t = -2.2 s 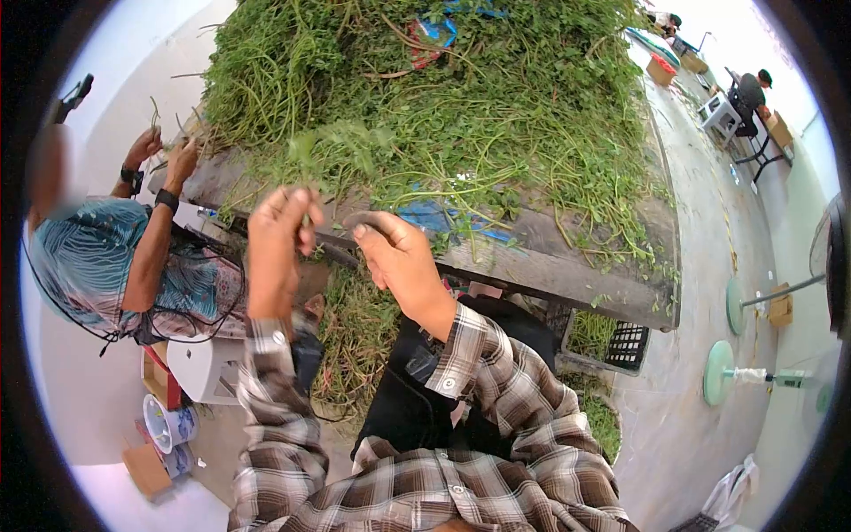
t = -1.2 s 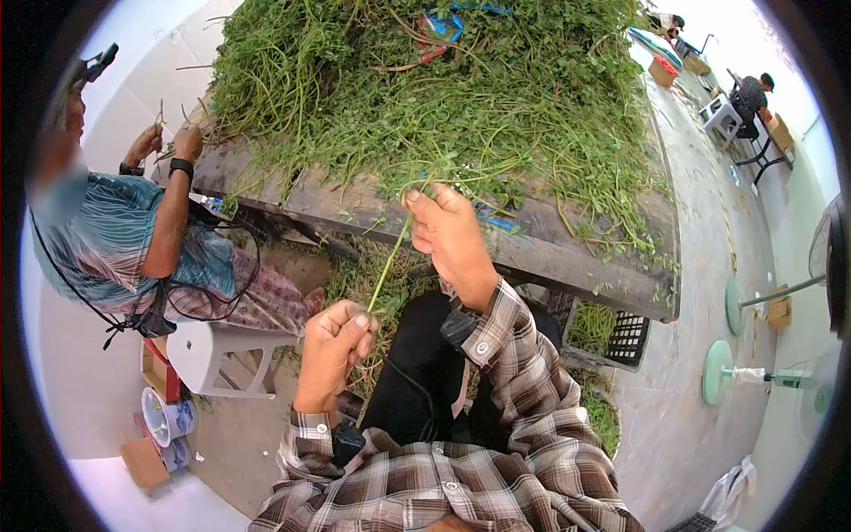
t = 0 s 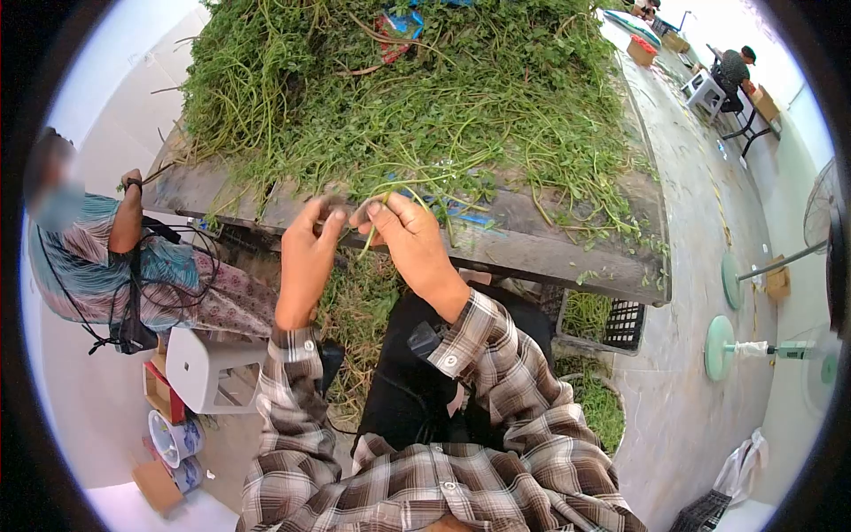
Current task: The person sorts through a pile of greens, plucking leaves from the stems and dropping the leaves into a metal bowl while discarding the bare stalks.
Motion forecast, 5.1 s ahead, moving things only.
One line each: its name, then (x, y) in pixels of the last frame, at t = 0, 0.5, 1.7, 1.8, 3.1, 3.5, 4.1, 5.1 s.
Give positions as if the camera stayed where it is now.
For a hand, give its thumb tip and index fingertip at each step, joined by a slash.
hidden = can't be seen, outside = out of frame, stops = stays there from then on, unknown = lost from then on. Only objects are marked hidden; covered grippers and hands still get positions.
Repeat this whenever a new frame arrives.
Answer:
bunch of thin green stems: (386, 189) (412, 183) (353, 233) (359, 226) (452, 165) (446, 182) (375, 215) (374, 221)
left hand: (338, 212)/(338, 207) (345, 159)/(347, 158) (316, 169)/(321, 182) (316, 160)/(323, 169) (349, 135)/(351, 138) (351, 196)/(351, 196) (338, 222)/(335, 211) (285, 207)/(283, 187)
right hand: (371, 208)/(360, 221) (400, 192)/(385, 206) (346, 254)/(361, 268) (351, 240)/(365, 258) (465, 167)/(450, 192) (427, 179)/(426, 167) (371, 224)/(376, 223) (369, 229)/(378, 246)

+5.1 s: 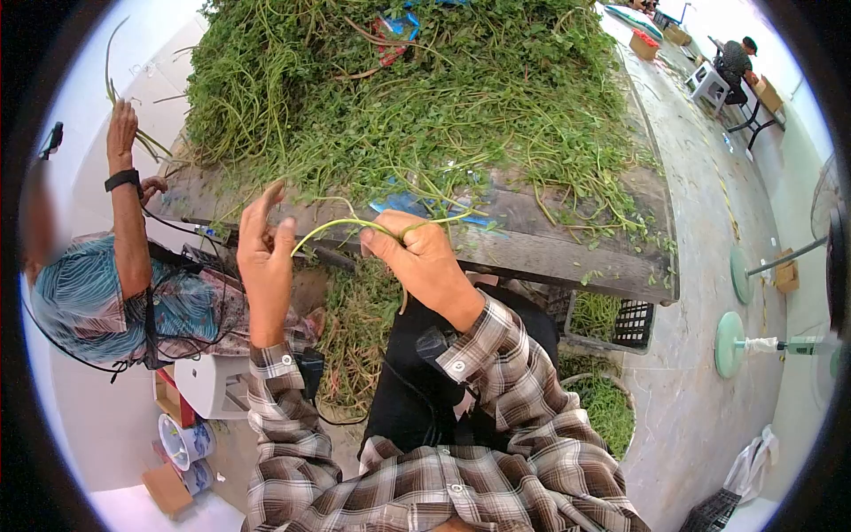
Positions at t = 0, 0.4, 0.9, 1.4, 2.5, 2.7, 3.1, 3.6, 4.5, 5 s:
bunch of thin green stems: (372, 226) (377, 226) (383, 226) (402, 216) (431, 175) (407, 192) (407, 196) (407, 197) (404, 187) (392, 194)
left hand: (284, 215)/(282, 194) (308, 225)/(315, 216) (261, 221)/(270, 219) (422, 238)/(432, 207) (362, 177)/(361, 167) (373, 186)/(372, 178) (357, 202)/(369, 185) (380, 212)/(390, 193) (376, 189)/(389, 185) (382, 190)/(411, 203)
right hand: (367, 234)/(377, 251) (367, 237)/(381, 251) (367, 237)/(381, 252) (388, 221)/(379, 254) (426, 190)/(412, 197) (409, 192)/(402, 217) (404, 200)/(392, 223) (396, 209)/(392, 228) (391, 207)/(387, 227) (376, 221)/(374, 239)

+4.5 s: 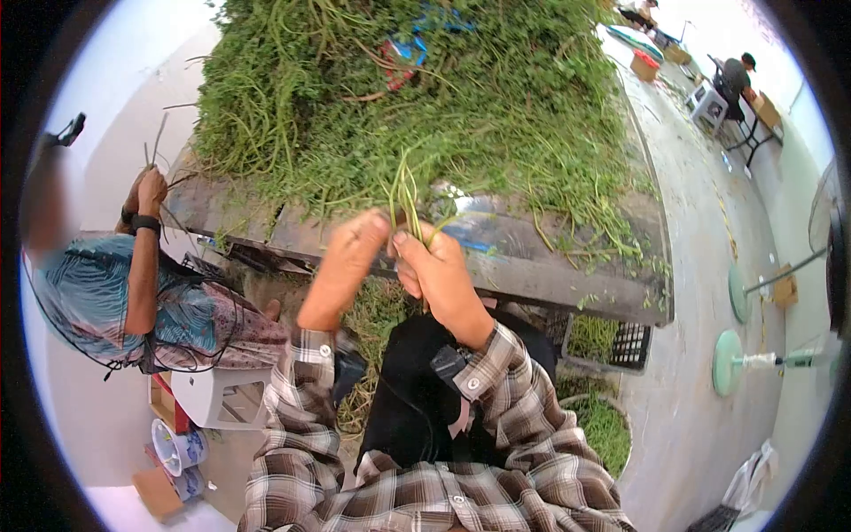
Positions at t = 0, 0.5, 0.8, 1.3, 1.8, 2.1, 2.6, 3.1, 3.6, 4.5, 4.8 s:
bunch of thin green stems: (410, 213) (398, 219) (383, 227) (379, 223) (392, 211) (400, 207) (407, 221) (403, 225) (435, 217) (452, 208) (465, 205)
long curved green stem: hidden hidden hidden hidden hidden hidden hidden hidden hidden (440, 131) (418, 135)
left hand: (383, 214)/(394, 210) (388, 216)/(416, 229) (363, 200)/(384, 220) (350, 164)/(356, 177) (367, 152)/(370, 162) (372, 145)/(376, 156) (318, 148)/(325, 160) (352, 187)/(342, 156) (418, 215)/(420, 201) (401, 161)/(400, 157) (371, 174)/(372, 168)
right hand: (397, 232)/(392, 250) (382, 245)/(379, 262) (381, 250)/(382, 270) (377, 246)/(386, 269) (388, 230)/(394, 253) (398, 229)/(402, 253) (396, 238)/(394, 260) (389, 238)/(383, 252) (415, 231)/(408, 223) (438, 218)/(430, 223) (451, 209)/(439, 213)

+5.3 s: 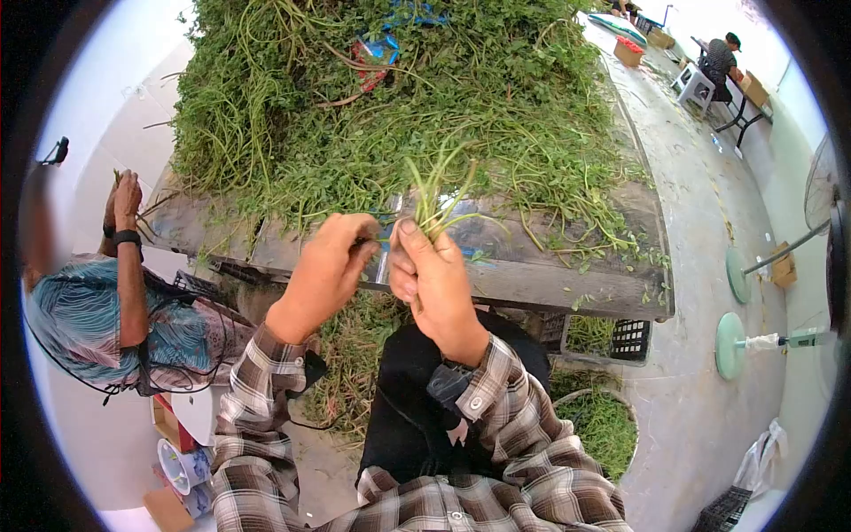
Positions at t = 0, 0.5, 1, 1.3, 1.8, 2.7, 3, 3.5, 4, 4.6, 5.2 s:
bunch of thin green stems: (428, 215) (442, 210) (498, 195) (465, 201) (441, 205) (412, 227) (563, 297) (658, 449) (617, 479) hidden hidden
long curved green stem: (449, 202) (462, 201) (531, 199) (493, 188) (448, 180) hidden hidden hidden hidden hidden hidden
left hand: (371, 249)/(372, 226) (298, 194)/(290, 172) (410, 225)/(399, 218) (355, 175)/(356, 184) (393, 236)/(397, 250) (254, 170)/(264, 185) (352, 204)/(356, 208) (366, 258)/(351, 220) (345, 320)/(337, 291) (373, 339)/(370, 312) (383, 343)/(380, 319)
right hand: (408, 222)/(400, 240) (416, 226)/(405, 239) (480, 200)/(454, 212) (447, 206)/(425, 214) (427, 219)/(414, 236) (398, 260)/(399, 279) (549, 311)/(536, 328) (642, 456)/(638, 458) (618, 486)/(619, 483) (587, 468)/(600, 471) (591, 467)/(600, 469)

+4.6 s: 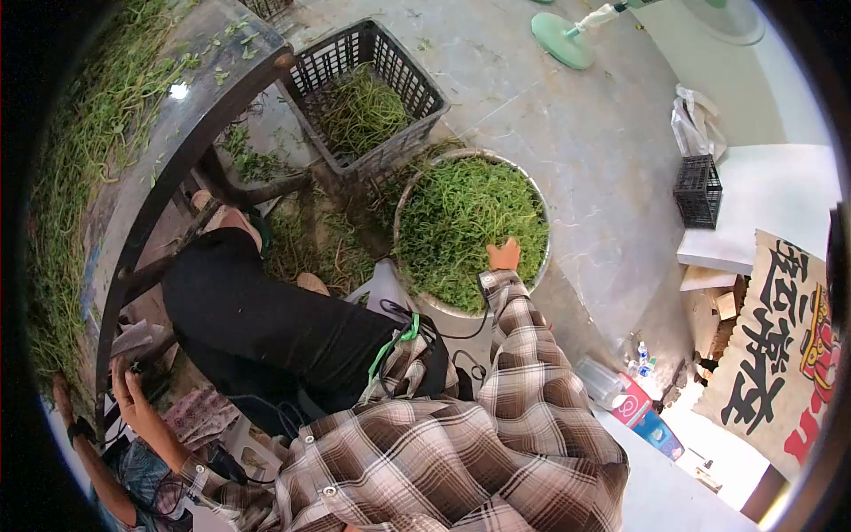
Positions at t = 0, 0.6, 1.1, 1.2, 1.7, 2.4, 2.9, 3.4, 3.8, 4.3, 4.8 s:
handful of bare green stalks: hidden hidden hidden hidden hidden (506, 236) (499, 258) (521, 261) (497, 284) (469, 274) (465, 272)
left hand: (124, 375)/(115, 357) (129, 370)/(123, 353) (133, 366)/(126, 349) (134, 367)/(128, 350) (136, 366)/(132, 351) (136, 356)/(134, 340) (135, 364)/(134, 348) (139, 365)/(139, 350) (142, 364)/(142, 350) (144, 378)/(142, 362) (147, 378)/(147, 362)
right hand: (487, 248)/(508, 239) (492, 242)/(507, 237) (515, 253)/(519, 251) (522, 251)/(521, 250) (495, 239)/(495, 246) (509, 228)/(504, 236) (485, 264)/(493, 263) (514, 260)/(521, 259) (492, 281)/(494, 285) (460, 282)/(476, 271) (456, 276)/(463, 285)

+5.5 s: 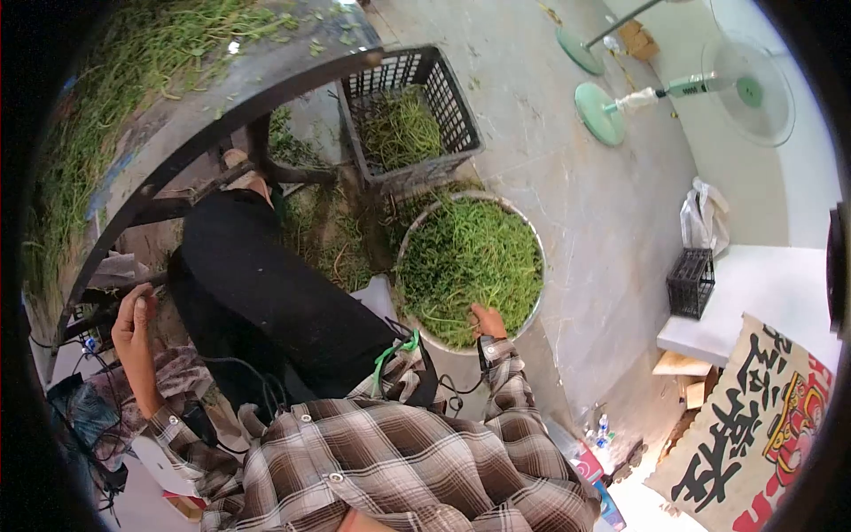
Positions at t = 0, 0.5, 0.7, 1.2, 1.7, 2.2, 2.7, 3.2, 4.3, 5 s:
handful of bare green stalks: (479, 306) (462, 130) (380, 129) hidden hidden hidden hidden hidden hidden hidden
left hand: (138, 299)/(145, 287) (127, 326)/(135, 320) (127, 336)/(132, 327) (120, 321)/(125, 312) (75, 315)/(71, 302) (71, 218)/(56, 199) (70, 270)/(61, 252) (70, 294)/(65, 267) (338, 424)/(325, 400) (181, 315)/(198, 300)
right hand: (474, 303)/(470, 310) (476, 123)/(477, 134) (453, 106)/(452, 112) (137, 474)/(104, 460) unknown

